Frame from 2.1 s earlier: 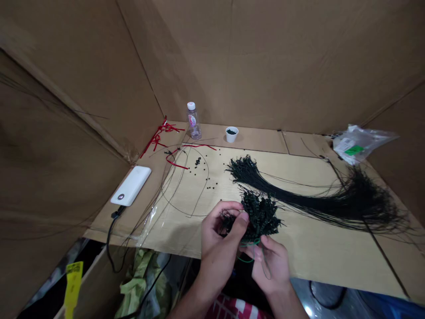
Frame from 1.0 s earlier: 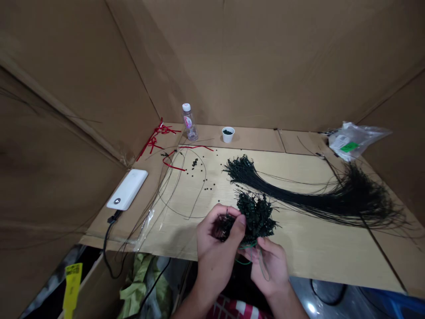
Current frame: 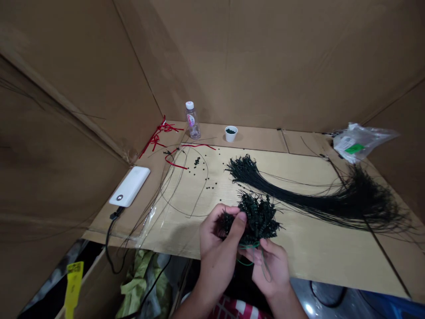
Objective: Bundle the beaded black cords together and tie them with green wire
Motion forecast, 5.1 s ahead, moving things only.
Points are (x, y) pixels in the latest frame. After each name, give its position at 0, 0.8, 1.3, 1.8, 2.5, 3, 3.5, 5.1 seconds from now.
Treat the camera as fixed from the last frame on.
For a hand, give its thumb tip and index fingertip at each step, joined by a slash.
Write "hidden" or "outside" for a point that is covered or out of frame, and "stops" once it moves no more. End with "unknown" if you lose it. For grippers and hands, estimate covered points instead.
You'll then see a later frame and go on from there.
bundle of beaded black cords with green tie: (250, 221) (251, 220) (250, 220) (250, 220) (256, 222) (260, 223) (256, 224) (246, 221)
left hand: (241, 211)/(239, 215) (243, 214)/(238, 210) (240, 212)/(237, 214) (241, 217)/(241, 222) (248, 222)/(242, 221) (251, 232)/(251, 224) (252, 231)/(250, 233) (236, 220)/(235, 219)
right hand: (256, 238)/(261, 243) (255, 239)/(260, 241) (253, 239)/(254, 230) unknown

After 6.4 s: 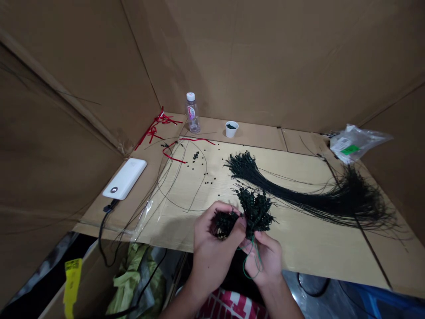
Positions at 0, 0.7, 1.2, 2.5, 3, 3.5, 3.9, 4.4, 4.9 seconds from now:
left hand: (241, 218)/(238, 219) (248, 221)/(245, 221) (244, 222)/(242, 219) (243, 224)/(241, 221) (240, 223)/(239, 226) (244, 217)/(240, 216) (242, 218)/(237, 219) (243, 226)/(243, 223) (241, 225)/(235, 224)
right hand: (248, 232)/(249, 223) (251, 229)/(255, 233) (250, 229)/(251, 227) (249, 228)/(252, 225) (250, 229)/(254, 228) (248, 228)/(251, 229) (247, 229)/(249, 228) (250, 231)/(253, 234) (246, 228)/(247, 224)

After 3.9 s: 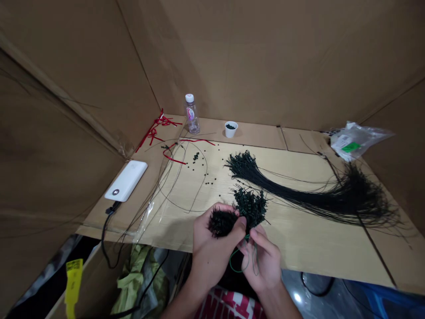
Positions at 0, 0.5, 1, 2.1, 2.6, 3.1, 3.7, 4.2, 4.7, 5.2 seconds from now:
left hand: (243, 218)/(237, 219) (244, 225)/(243, 222) (242, 224)/(236, 224) (243, 228)/(237, 227) (245, 226)/(240, 227) (243, 228)/(241, 223) (245, 229)/(240, 226) (241, 228)/(237, 231) (243, 226)/(239, 230) (246, 225)/(241, 222)

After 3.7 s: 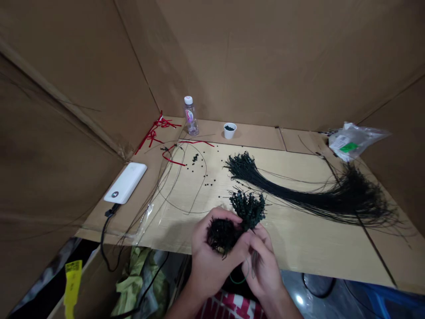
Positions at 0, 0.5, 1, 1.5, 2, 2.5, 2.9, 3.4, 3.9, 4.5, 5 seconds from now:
left hand: (244, 230)/(239, 227) (240, 229)/(236, 232) (242, 227)/(238, 231) (245, 226)/(240, 224) (239, 226)/(234, 228) (240, 224)/(233, 222) (238, 221)/(230, 223) (242, 218)/(235, 222) (239, 216)/(230, 222) (241, 217)/(234, 221) (236, 216)/(232, 219)

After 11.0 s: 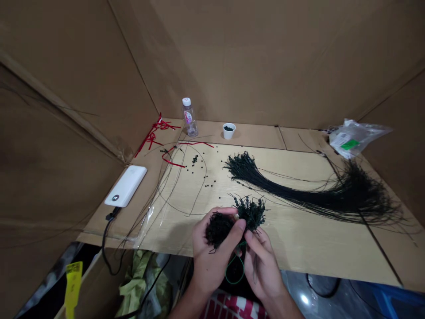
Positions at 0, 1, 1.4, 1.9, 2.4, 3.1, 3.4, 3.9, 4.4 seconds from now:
left hand: (241, 220)/(234, 216) (235, 220)/(231, 219) (244, 225)/(236, 221) (234, 220)/(227, 220) (233, 216)/(225, 214) (246, 226)/(241, 223) (242, 223)/(236, 226) (237, 221)/(230, 216) (241, 226)/(238, 223)
right hand: (244, 230)/(243, 223) (246, 233)/(247, 234) (243, 239)/(244, 230) (247, 236)/(247, 230) (244, 236)/(245, 230) (248, 234)/(248, 228) (248, 233)/(248, 228) (247, 235)/(249, 229) (248, 235)/(251, 230)

